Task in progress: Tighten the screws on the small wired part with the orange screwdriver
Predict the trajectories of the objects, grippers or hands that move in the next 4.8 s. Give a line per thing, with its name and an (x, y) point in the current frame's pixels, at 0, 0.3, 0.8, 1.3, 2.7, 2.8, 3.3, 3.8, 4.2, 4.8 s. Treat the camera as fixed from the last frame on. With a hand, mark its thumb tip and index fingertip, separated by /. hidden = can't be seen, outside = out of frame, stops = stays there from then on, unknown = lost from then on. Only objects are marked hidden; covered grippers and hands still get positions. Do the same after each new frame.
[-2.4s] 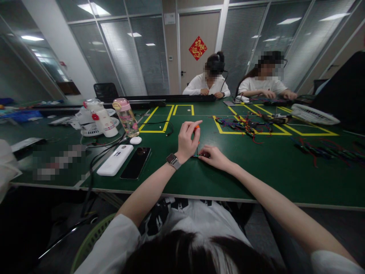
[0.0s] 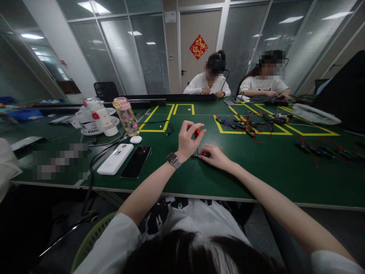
left hand: (204, 130)/(203, 125) (197, 128)/(204, 121) (204, 131)/(204, 126) (200, 129)/(203, 121) (203, 131)/(203, 126) (201, 130)/(204, 124) (202, 130)/(205, 123) (199, 130)/(205, 122) (200, 130)/(204, 121) (202, 130)/(205, 122)

